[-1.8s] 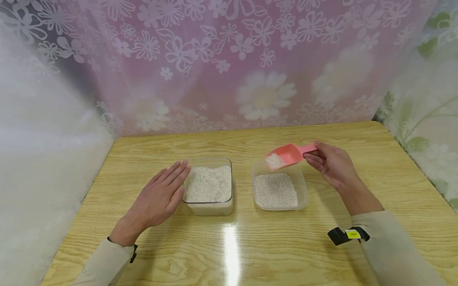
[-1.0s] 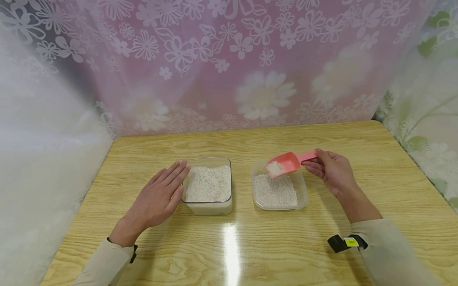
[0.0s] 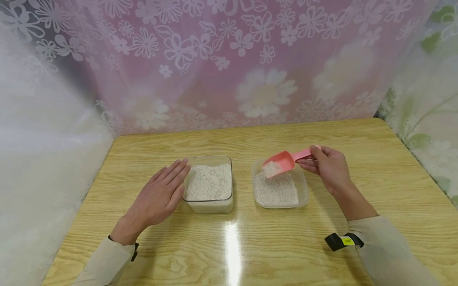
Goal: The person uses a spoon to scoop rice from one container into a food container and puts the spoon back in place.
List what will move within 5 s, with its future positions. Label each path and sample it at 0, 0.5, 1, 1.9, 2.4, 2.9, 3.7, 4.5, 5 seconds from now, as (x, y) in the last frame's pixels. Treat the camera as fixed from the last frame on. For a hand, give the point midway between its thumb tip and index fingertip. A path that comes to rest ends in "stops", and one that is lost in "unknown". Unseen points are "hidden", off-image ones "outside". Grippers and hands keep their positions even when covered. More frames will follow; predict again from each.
pink plastic scoop: (286, 162) (291, 160) (292, 159) (293, 159) (292, 159) (295, 158) (302, 157) (306, 156) (307, 157)
right hand: (311, 149) (317, 148) (318, 148) (319, 147) (317, 145) (321, 143) (329, 142) stops

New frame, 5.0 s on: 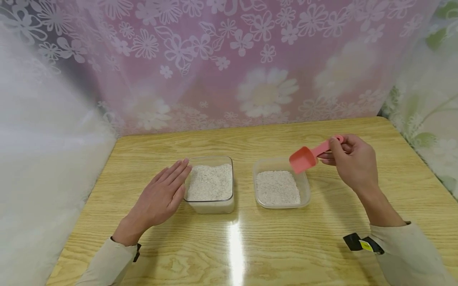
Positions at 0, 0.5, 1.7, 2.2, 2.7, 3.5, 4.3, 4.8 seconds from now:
pink plastic scoop: (308, 156) (301, 152) (219, 176) (211, 181) (211, 180) (221, 171) (254, 154) (287, 155)
right hand: (333, 143) (332, 140) (238, 157) (227, 164) (231, 162) (247, 154) (282, 141) (314, 144)

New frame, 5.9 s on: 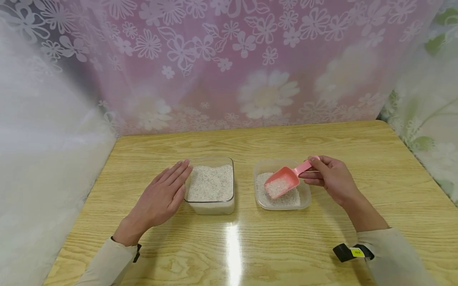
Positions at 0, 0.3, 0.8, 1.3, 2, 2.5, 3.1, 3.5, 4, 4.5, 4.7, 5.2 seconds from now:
pink plastic scoop: (288, 179) (289, 179) (290, 180) (290, 178) (285, 174) (282, 173) (281, 174) (287, 172) (295, 171) (300, 169) (301, 169) (304, 167)
right hand: (311, 161) (311, 162) (313, 162) (313, 161) (307, 156) (304, 154) (303, 155) (310, 154) (319, 152) (323, 152) (323, 152) (328, 149)

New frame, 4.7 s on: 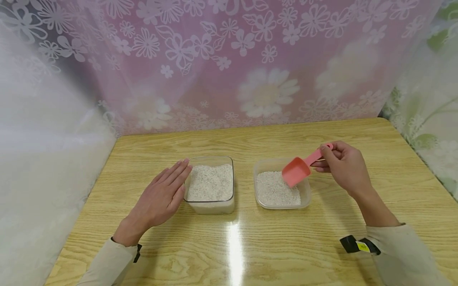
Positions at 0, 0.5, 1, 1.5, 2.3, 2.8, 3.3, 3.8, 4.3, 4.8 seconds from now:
pink plastic scoop: (301, 168) (304, 166) (280, 157) (232, 167) (207, 182) (211, 179) (220, 171) (232, 164) (272, 155) (304, 160)
right hand: (323, 151) (328, 148) (309, 141) (258, 146) (225, 163) (233, 159) (245, 154) (259, 148) (298, 142) (331, 151)

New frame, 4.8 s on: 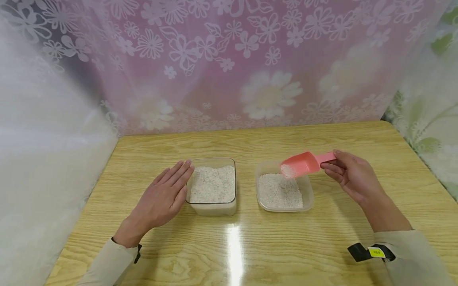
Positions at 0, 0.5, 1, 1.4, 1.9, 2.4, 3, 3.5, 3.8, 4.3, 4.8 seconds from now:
pink plastic scoop: (307, 163) (307, 169) (306, 170) (307, 170) (307, 170) (308, 171) (308, 169) (308, 170) (310, 167) (309, 164) (297, 157)
right hand: (334, 154) (336, 157) (334, 158) (337, 158) (338, 157) (337, 157) (336, 155) (337, 155) (340, 153) (340, 151) (329, 145)

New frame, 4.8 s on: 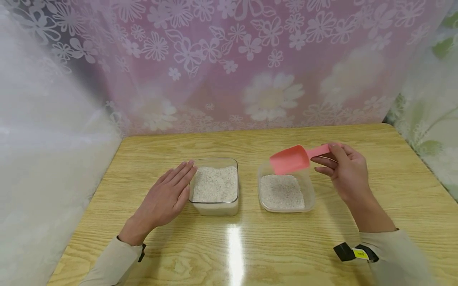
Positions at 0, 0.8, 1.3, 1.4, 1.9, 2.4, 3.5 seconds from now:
pink plastic scoop: (298, 158) (246, 160) (231, 167) (229, 167) (228, 172) stops
right hand: (330, 146) (274, 144) (258, 148) (256, 149) (251, 151) stops

